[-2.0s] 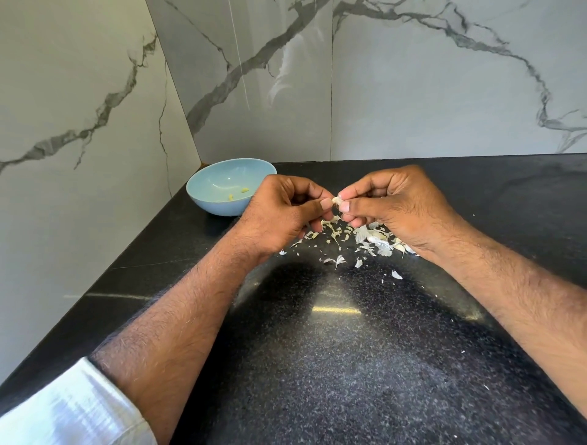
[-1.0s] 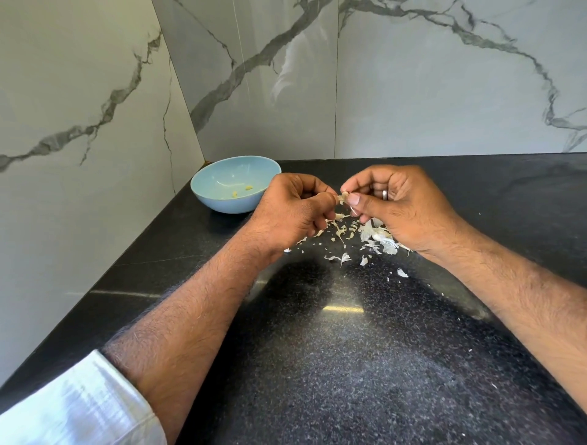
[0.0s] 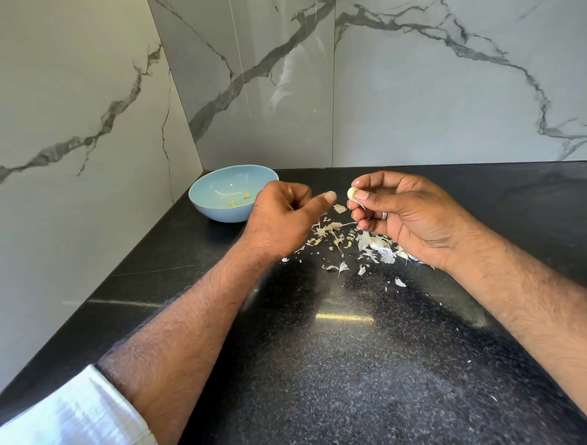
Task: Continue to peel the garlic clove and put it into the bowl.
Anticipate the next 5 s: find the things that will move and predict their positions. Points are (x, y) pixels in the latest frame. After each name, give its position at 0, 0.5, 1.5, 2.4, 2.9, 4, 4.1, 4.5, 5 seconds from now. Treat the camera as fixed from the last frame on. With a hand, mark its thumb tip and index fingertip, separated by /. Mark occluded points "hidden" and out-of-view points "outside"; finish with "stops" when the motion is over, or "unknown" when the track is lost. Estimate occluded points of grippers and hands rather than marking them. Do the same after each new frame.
small garlic clove: (353, 194) (347, 200) (345, 206) (330, 193) (342, 200) (341, 206) (344, 206) (352, 200) (346, 197)
left hand: (332, 197)/(303, 220) (341, 210)/(341, 203) (341, 212)/(339, 201) (325, 195)/(326, 192) (336, 202)/(337, 194) (333, 206)/(332, 212) (329, 205)/(330, 212) (326, 210)/(327, 216) (343, 206)/(334, 200)
right hand: (359, 199)/(352, 188) (355, 205)/(357, 190) (351, 202)/(349, 209) (362, 203)/(377, 203) (350, 202)/(343, 206) (348, 207)/(350, 211) (350, 206)/(349, 210) (358, 210)/(348, 213) (356, 201)/(354, 204)

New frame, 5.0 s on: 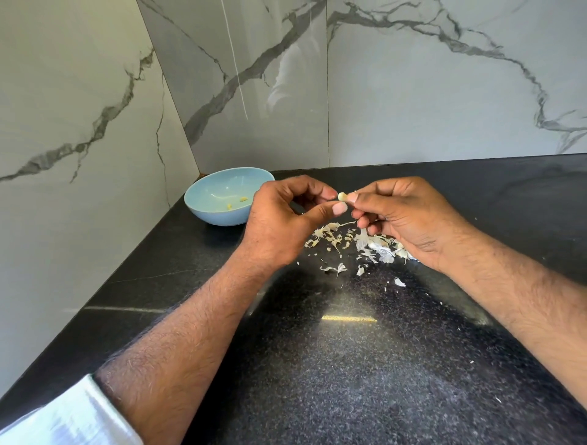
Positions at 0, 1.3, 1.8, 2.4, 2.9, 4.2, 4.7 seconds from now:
small garlic clove: (342, 196) (338, 203) (339, 210) (339, 208) (336, 200) (337, 203) (333, 205)
left hand: (339, 206)/(330, 200) (334, 211)/(332, 202) (335, 214)/(331, 212) (336, 212)/(342, 199) (330, 206)/(332, 194) (330, 203)/(327, 198) (325, 199)/(326, 205)
right hand: (352, 201)/(350, 203) (341, 209)/(344, 213) (348, 213)/(343, 217) (347, 209)/(346, 214) (347, 207)/(347, 211) (336, 211)/(333, 209) (336, 214)/(333, 210)

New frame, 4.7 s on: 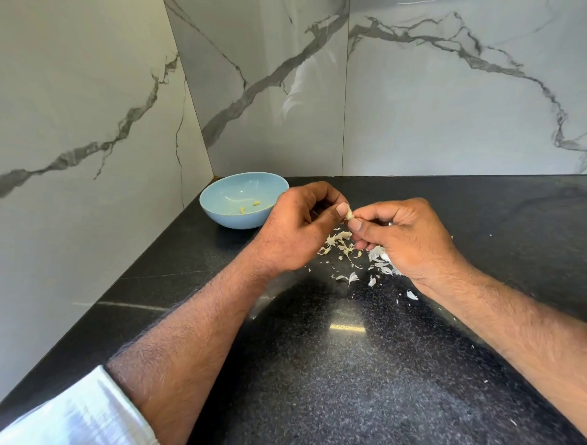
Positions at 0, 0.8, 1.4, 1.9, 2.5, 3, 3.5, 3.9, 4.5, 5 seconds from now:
small garlic clove: (349, 214) (336, 205) (331, 205) (336, 208) (354, 209) (358, 207) (356, 213) (357, 212) (372, 220) hidden
left hand: (340, 208)/(341, 214) (328, 205)/(331, 202) (321, 205)/(326, 204) (328, 205)/(331, 209) (325, 198)/(325, 208) (341, 208)/(340, 216) (342, 218)/(343, 224) (315, 201)/(315, 222) (332, 220)/(320, 226) (335, 237)/(305, 233)
right hand: (351, 223)/(348, 219) (351, 215)/(351, 236) (345, 234)/(360, 250) (349, 230)/(363, 221) (358, 217)/(355, 209) (358, 222)/(362, 207) (355, 225)/(360, 212) (362, 216)/(358, 215) (365, 204)/(362, 223) (361, 227)/(357, 223)

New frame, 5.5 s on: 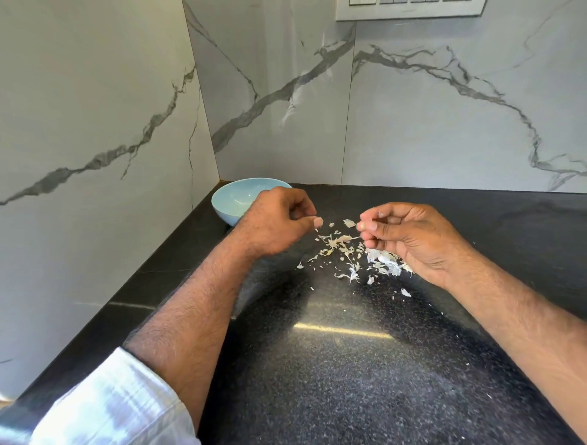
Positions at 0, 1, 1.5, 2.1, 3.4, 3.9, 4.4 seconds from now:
left hand: (322, 221)/(312, 219) (277, 241)/(261, 239) (329, 227)/(327, 214) (346, 218)/(345, 223) (355, 231)/(352, 220) (349, 220)/(345, 220) (345, 219)/(343, 225)
right hand: (370, 230)/(364, 220) (289, 192)/(291, 193) (377, 227)/(377, 219) (393, 250)/(383, 252) (365, 226)/(363, 216) (358, 225)/(351, 218) (355, 225)/(355, 217)

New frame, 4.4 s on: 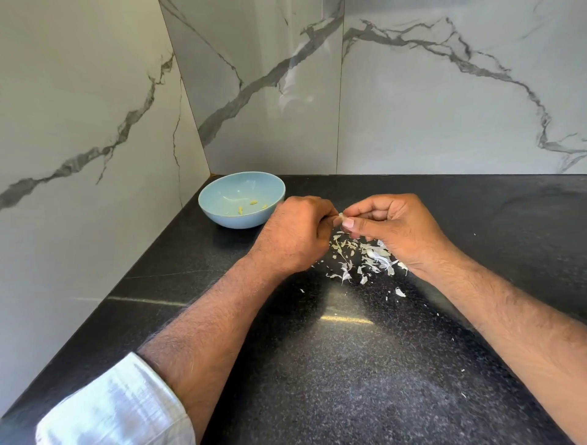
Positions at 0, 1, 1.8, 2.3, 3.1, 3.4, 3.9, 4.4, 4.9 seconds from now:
garlic clove with white papery skin: (341, 217) hidden (363, 215) (358, 224) (357, 238) (357, 236) (360, 231) (361, 223) (358, 223)
left hand: (336, 216)/(334, 222) (310, 209)/(303, 214) (338, 216)/(336, 218) (354, 229)/(350, 229) (350, 240)/(341, 247) (347, 238)/(340, 244) (329, 234)/(331, 238) (347, 229)/(347, 227) (347, 230)/(348, 234)
right hand: (346, 222)/(347, 214) (331, 242)/(329, 241) (368, 225)/(366, 213) (363, 229)/(363, 223) (360, 245)/(358, 240) (360, 241)/(359, 237) (368, 240)/(356, 232) (370, 231)/(362, 222) (363, 231)/(358, 220)

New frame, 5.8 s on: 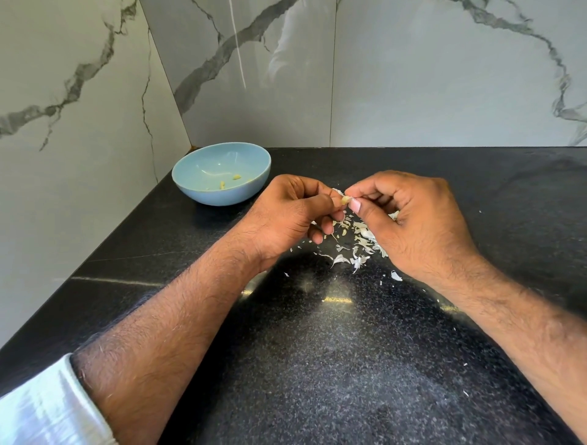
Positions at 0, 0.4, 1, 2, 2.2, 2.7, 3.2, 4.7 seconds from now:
garlic clove with white papery skin: (346, 200) (359, 189) (353, 194) (347, 197) (349, 201) (349, 209) (345, 195) (349, 195)
left hand: (336, 204)/(339, 213) (329, 202)/(330, 213) (339, 202)/(343, 188) (340, 203)/(338, 196) (343, 207)/(344, 200) (345, 211)/(345, 204) (341, 203)/(342, 197) (338, 196)/(342, 196)
right hand: (356, 200)/(349, 196) (359, 203)/(355, 192) (360, 207)/(360, 192) (358, 194)/(356, 204) (358, 204)/(352, 207) (358, 210)/(351, 216) (362, 200)/(354, 207) (350, 199)/(345, 205)

